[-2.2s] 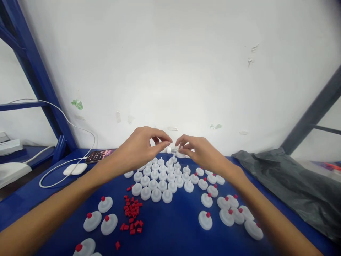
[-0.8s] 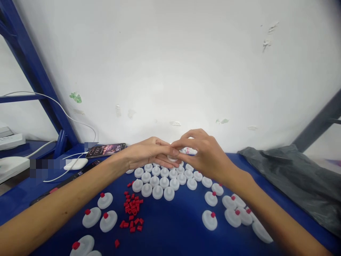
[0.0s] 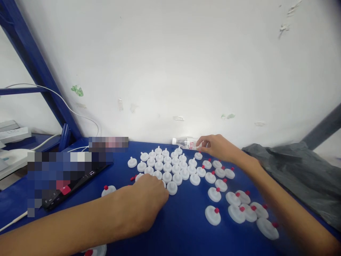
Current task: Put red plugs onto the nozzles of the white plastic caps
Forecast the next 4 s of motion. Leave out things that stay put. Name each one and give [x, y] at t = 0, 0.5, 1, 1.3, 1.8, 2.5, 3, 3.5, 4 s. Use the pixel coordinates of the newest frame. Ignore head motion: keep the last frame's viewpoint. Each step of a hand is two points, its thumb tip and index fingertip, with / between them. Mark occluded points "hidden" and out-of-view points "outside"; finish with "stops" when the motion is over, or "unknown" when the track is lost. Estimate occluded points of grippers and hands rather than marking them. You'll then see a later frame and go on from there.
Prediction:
white plastic cap: [192, 163] [192, 163] [187, 150] [185, 150] [184, 150] [186, 144] [188, 138] [195, 153] hidden
small red plug: hidden hidden hidden [177, 149] hidden hidden [188, 133] hidden hidden
left hand: [145, 209]/[154, 209] [150, 209]/[155, 212] [173, 153]/[174, 159] [177, 150]/[178, 151] [179, 150]/[180, 152] [185, 143]/[193, 149] [183, 151]/[180, 155] [148, 208]/[156, 216] [156, 214]/[160, 222]
right hand: [198, 150]/[197, 148] [194, 164]/[193, 162] [187, 152]/[186, 152] [182, 152]/[180, 151] [182, 151]/[179, 151] [182, 147]/[176, 144] [187, 137]/[185, 136] [191, 154]/[191, 152] [194, 164]/[196, 165]

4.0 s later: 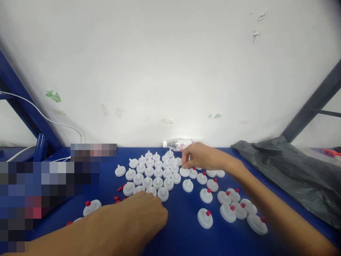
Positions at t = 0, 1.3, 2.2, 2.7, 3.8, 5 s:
white plastic cap: [184, 171] [175, 154] [176, 149] [184, 170] [183, 174] [183, 174]
white plastic cap: [188, 186] [188, 186] [188, 186] [188, 186] [188, 186] [172, 156]
small red plug: hidden [170, 151] [174, 145] hidden [185, 169] [185, 169]
left hand: [145, 228]/[150, 236] [173, 158]/[171, 159] [169, 155]/[170, 153] [121, 224]/[131, 228] [147, 190]/[154, 197] [173, 156]/[170, 156]
right hand: [184, 167]/[187, 168] [169, 160]/[169, 157] [174, 149]/[175, 148] [184, 169]/[187, 167] [192, 169]/[188, 167] [170, 160]/[172, 160]

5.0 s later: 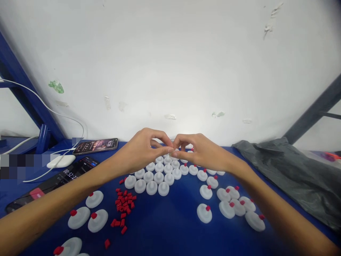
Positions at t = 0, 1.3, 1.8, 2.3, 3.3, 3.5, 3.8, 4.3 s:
white plastic cap: [175, 151] [189, 188] stops
white plastic cap: hidden [177, 173] [175, 168] [175, 169] [176, 169] [176, 167] [174, 163] [176, 151]
small red plug: hidden hidden hidden hidden hidden hidden [157, 158] [170, 148]
left hand: [175, 151]/[173, 151] [120, 223]/[133, 223] [137, 198]/[137, 209] unknown
right hand: [173, 155]/[175, 155] [189, 188]/[188, 186] [176, 171]/[174, 166] [176, 173]/[175, 168] [180, 171]/[176, 168] [180, 167]/[178, 167] [178, 159]/[175, 160] [177, 149]/[173, 148]

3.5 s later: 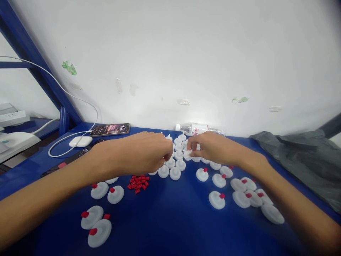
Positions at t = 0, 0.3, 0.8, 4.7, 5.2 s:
white plastic cap: [188, 154] [188, 148] [192, 136] [188, 165] [188, 165]
small red plug: hidden [169, 143] [184, 134] [190, 160] [190, 160]
right hand: [193, 154]/[191, 153] [193, 145]/[189, 145] [194, 133]/[189, 133] [187, 156]/[187, 155] [180, 182]/[178, 168]

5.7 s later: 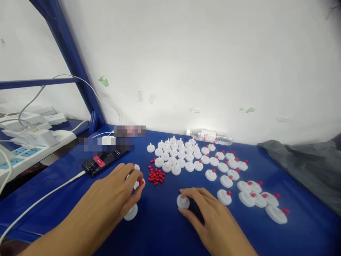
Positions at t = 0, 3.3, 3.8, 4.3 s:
white plastic cap: [183, 202] [197, 185] stops
small red plug: [141, 182] [200, 181] stops
small red plug: hidden [128, 198] [138, 193] [149, 187]
right hand: [188, 207]/[180, 198] [148, 210]/[135, 198] [147, 201]/[144, 202] [194, 156]/[190, 160]

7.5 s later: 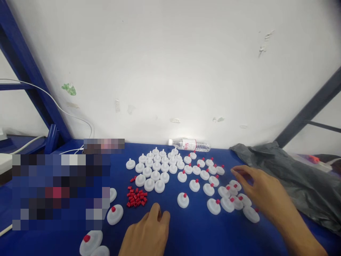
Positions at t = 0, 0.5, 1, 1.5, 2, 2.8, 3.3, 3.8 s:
white plastic cap: [173, 169] [172, 170] [172, 171] [167, 181] [159, 186] [177, 169] [174, 186] [162, 186]
small red plug: hidden hidden hidden hidden [152, 187] [169, 173] hidden hidden
right hand: [233, 173]/[230, 173] [170, 191]/[162, 182] [173, 175]/[164, 169] [167, 193]/[160, 179] [171, 193]/[161, 202] [176, 177]/[168, 167] [173, 181]/[170, 178] [160, 202]/[155, 190]

